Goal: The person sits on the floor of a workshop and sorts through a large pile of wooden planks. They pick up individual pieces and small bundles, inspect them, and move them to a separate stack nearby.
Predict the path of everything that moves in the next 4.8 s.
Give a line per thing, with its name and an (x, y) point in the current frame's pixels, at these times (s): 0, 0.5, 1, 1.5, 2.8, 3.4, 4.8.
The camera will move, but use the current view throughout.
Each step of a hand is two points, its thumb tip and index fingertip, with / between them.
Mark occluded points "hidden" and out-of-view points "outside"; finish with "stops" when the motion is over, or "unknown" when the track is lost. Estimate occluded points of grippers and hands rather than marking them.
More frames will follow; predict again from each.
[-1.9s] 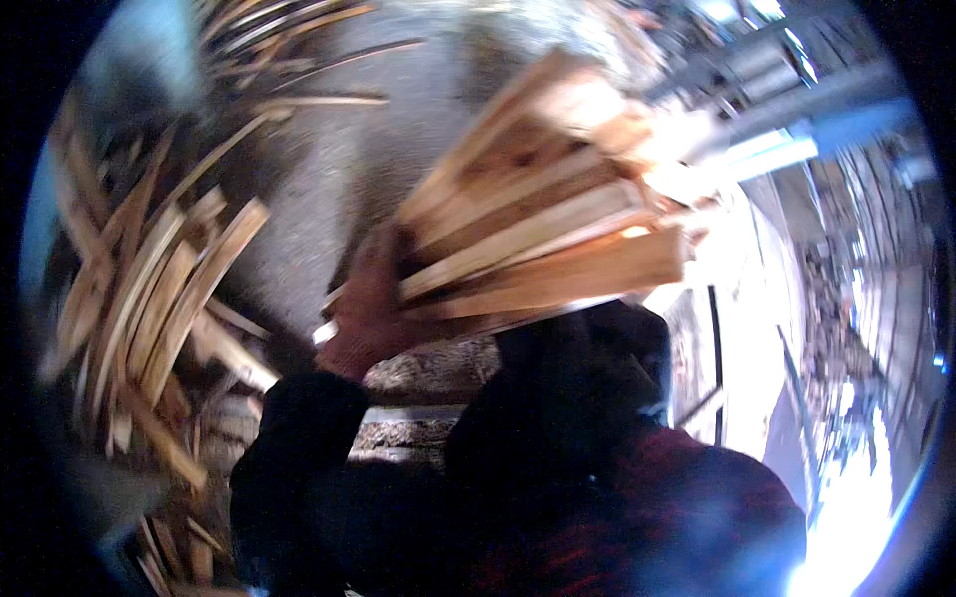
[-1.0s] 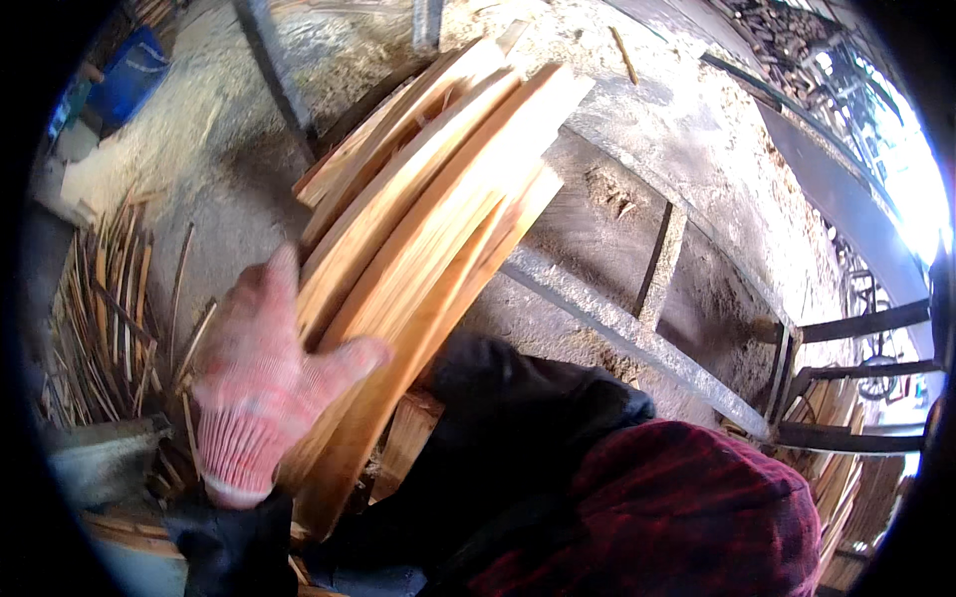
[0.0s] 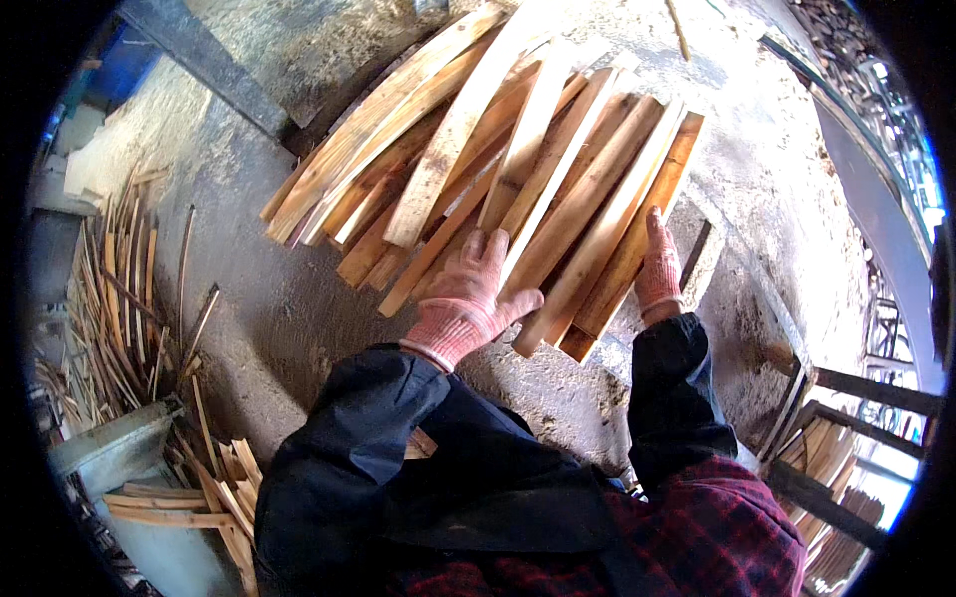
bundle of wooden planks: (597, 216) (482, 276) stops
small bundle of wooden slats: hidden hidden (386, 442) (312, 432) (303, 459) (319, 448) (330, 440)
left hand: (539, 293)/(501, 221) (440, 287)/(427, 263) (302, 543)/(297, 545) (256, 504)/(241, 513) (338, 508)/(342, 496) (299, 508)/(268, 519) (291, 503)/(265, 499)
right hand: (665, 216)/(647, 214) (685, 201)/(693, 185) (391, 426)/(361, 415) (341, 460)/(317, 417) (306, 470)/(312, 453) (312, 452)/(327, 441) (334, 446)/(342, 440)

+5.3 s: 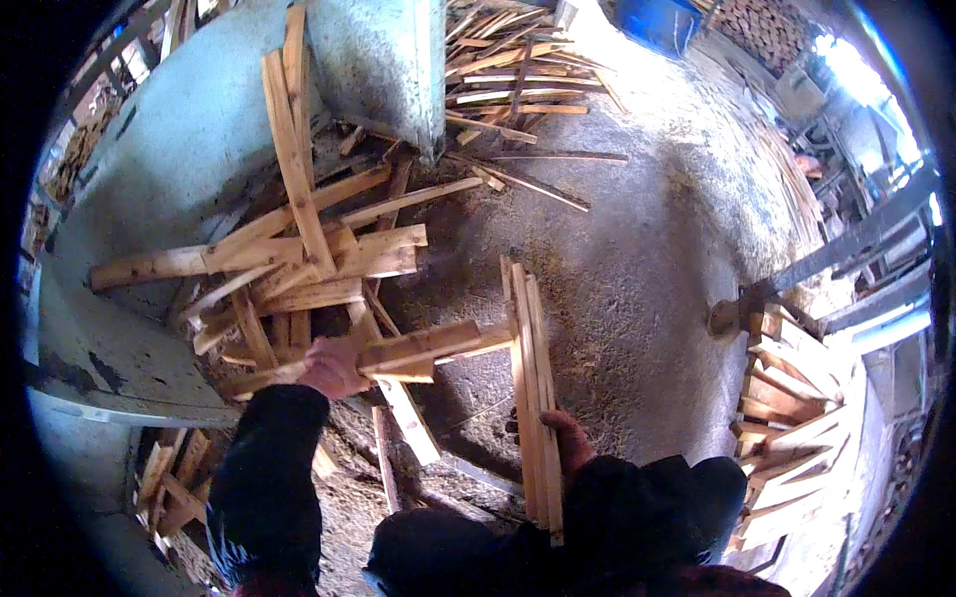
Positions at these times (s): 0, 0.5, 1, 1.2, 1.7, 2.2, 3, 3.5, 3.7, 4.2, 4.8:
small bundle of wooden slats: (535, 396) (529, 295) (568, 301) (537, 361) (505, 365) (738, 342) (783, 532) (763, 528) stops
yellowish wooden plank: hidden (379, 251) (379, 251) (379, 251) (379, 251) (379, 251) (379, 251) (379, 251) (383, 240) (397, 321) (465, 358)
left hand: (376, 384)/(369, 354) (520, 330)/(504, 260) (595, 279)/(586, 271) (548, 349)/(530, 345) (520, 358)/(528, 366) (799, 358)/(785, 365) (657, 389)/(653, 390) (363, 382)/(321, 342) (380, 333)/(353, 308) (383, 409)/(354, 389) (418, 474)/(400, 455)
right hand: (558, 416)/(537, 415) (566, 400)/(540, 316) (575, 374)/(589, 320) (542, 379)/(565, 350) (543, 389)/(554, 375) (796, 448)/(804, 411) (740, 567)/(748, 557) (806, 528)/(809, 525) (821, 433)/(833, 411) (486, 438)/(489, 413) (446, 405)/(449, 396)

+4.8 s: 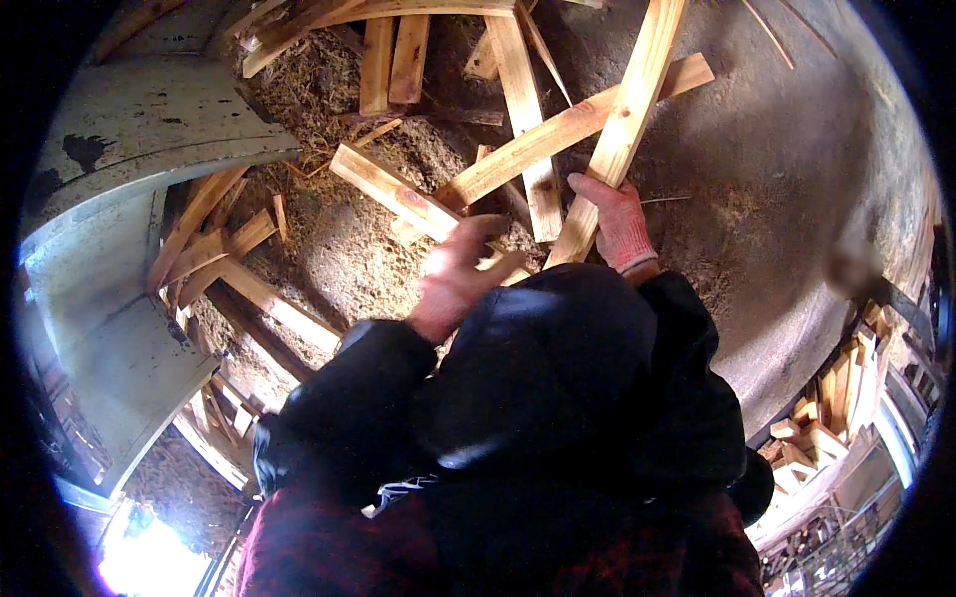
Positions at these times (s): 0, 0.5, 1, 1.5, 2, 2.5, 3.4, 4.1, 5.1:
large bundle of flat planks: hidden hidden hidden (672, 188) (661, 192) (700, 202) (753, 221) (688, 174) (703, 179)
yellowish wooden plank: (624, 127) (658, 111) (676, 111) (702, 187) (683, 195) hidden hidden hidden hidden
orange-brown wooden plank: (553, 137) (553, 137) (660, 91) (712, 174) (699, 176) hidden hidden hidden hidden
pale flat wooden plank: (418, 209) (429, 201) (622, 152) (627, 151) (620, 151) (620, 151) hidden hidden hidden
pale knotted wooden plank: (523, 112) (523, 112) (523, 112) (523, 112) (530, 119) (602, 180) (722, 235) hidden hidden
left hand: (508, 252)/(492, 220) (412, 179)/(395, 171) (606, 126)/(568, 79) (605, 219)/(580, 179) (557, 124)/(521, 115) (640, 240)/(622, 222) (715, 195)/(690, 146) (513, 30)/outside outside
right hand: (575, 175)/(577, 163) (604, 203)/(601, 197) (655, 138)/(646, 123) (657, 212)/(642, 201) (647, 212)/(631, 207) (700, 268)/(674, 240) (717, 261)/(724, 238) (646, 236)/(669, 227) (662, 188)/(726, 195)

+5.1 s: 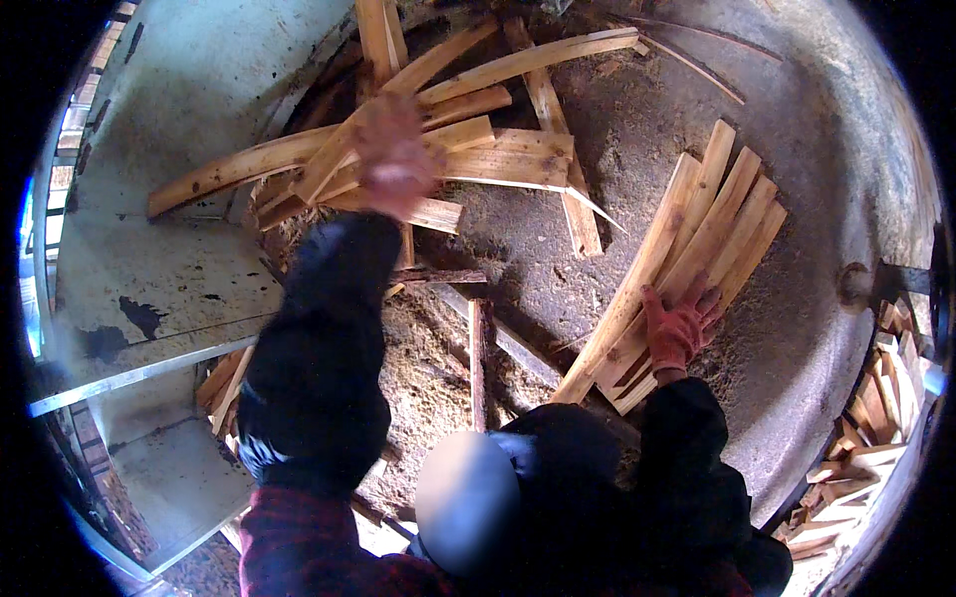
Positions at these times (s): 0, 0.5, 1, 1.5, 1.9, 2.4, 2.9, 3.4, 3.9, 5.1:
long wide wooden plank: (261, 160) (256, 164) (411, 152) (516, 238) (516, 238) (457, 190) (416, 422) (289, 524) hidden hidden
narrow wooden plank: (396, 93) (396, 93) (429, 115) (417, 215) (592, 286) stops
few thin wooden slats: hidden hidden hidden hidden (356, 170) (356, 170) (356, 170) (356, 170) (356, 170) (404, 159)
left hand: (436, 156)/(403, 103) (248, 189)/(235, 153) (407, 182)/(391, 170) (440, 268)/(427, 259) (545, 300)/(482, 245) (477, 307)/(429, 273) (425, 479)/(377, 455) (360, 591)/(326, 586) (404, 287)/(362, 247) (412, 189)/(384, 142)
right hand: (642, 289)/(705, 271) (638, 289)/(699, 273) (640, 291)/(702, 273) (643, 293)/(698, 277) (661, 289)/(696, 274) (651, 287)/(685, 268) (656, 271)/(692, 259) (662, 251)/(695, 250) (666, 280)/(702, 264) (665, 291)/(704, 276)

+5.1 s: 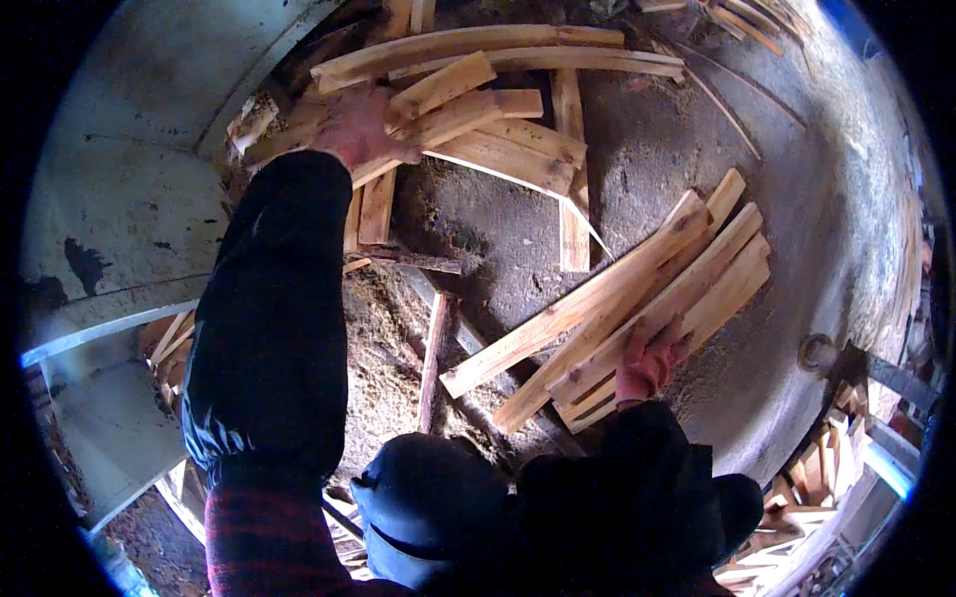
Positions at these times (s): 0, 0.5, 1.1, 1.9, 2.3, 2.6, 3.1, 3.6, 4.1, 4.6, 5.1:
few thin wooden slats: (403, 127) (384, 172) (414, 126) (591, 326) stops
wide flat wooden plank: (500, 137) (500, 137) (500, 137) (500, 137) (419, 126) (485, 185) hidden hidden hidden hidden hidden
pair of long wooden planks: (493, 49) (493, 49) (493, 49) (493, 49) (493, 49) (493, 49) (493, 49) (503, 56) (499, 155) (545, 205) (573, 230)
left hand: (404, 161)/(385, 103) (394, 198)/(364, 126) (378, 179)/(362, 135) (550, 249)/(529, 180) (470, 146)/(474, 111) (499, 211)/(478, 186) (366, 305)/(342, 250) (461, 76)/(450, 47) (450, 173)/(458, 114) (480, 257)/(474, 182) (532, 270)/(512, 213)
right hand: (639, 321)/(680, 315) (632, 317)/(675, 311) (629, 316)/(675, 313) (655, 287)/(687, 265) (633, 297)/(645, 270) (630, 289)/(662, 258) (636, 280)/(664, 255) (626, 298)/(661, 264) (627, 289)/(666, 257) (628, 282)/(672, 252) (625, 279)/(665, 251)

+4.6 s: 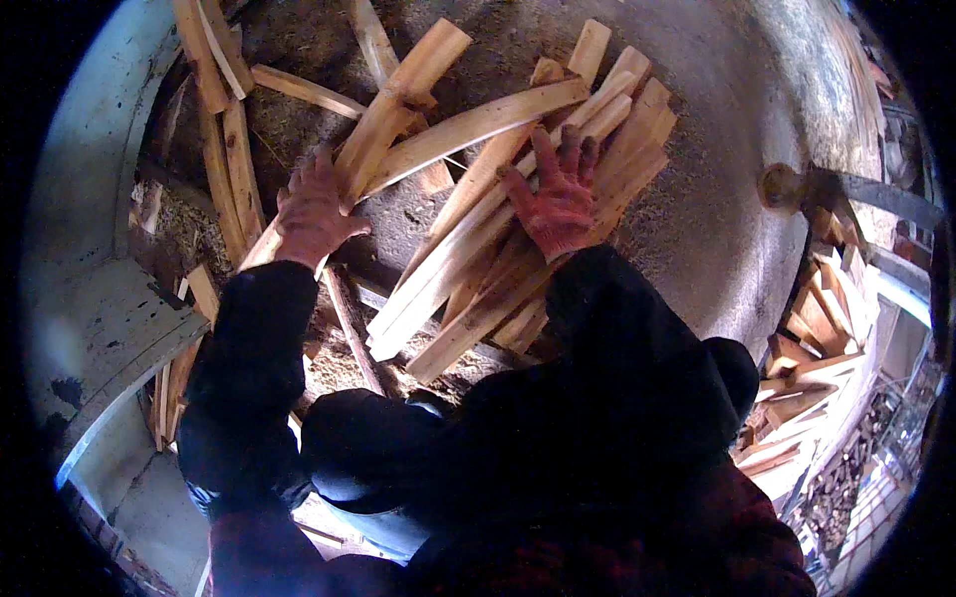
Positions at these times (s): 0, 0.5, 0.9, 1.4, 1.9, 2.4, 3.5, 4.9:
large bundle of flat planks: (530, 209) (530, 209) (507, 214) (522, 217) (511, 209) (533, 218) (595, 395) (762, 547)
pair of long wooden planks: (381, 142) (410, 152) (403, 173) (512, 223) (459, 203) (506, 217) (629, 423) (810, 573)
left hand: (357, 216)/(322, 153) (400, 207)/(366, 163) (434, 146)/(412, 148) (533, 203)/(482, 184) (457, 184)/(466, 197) (508, 212)/(489, 205) (614, 401)/(575, 358) (787, 587)/(784, 540)
right hand: (499, 177)/(538, 128) (492, 175)/(530, 130) (574, 194)/(607, 165) (601, 218)/(564, 214) (569, 215)/(568, 201) (612, 215)/(572, 211) (717, 336)/(634, 334) outside/(738, 564)

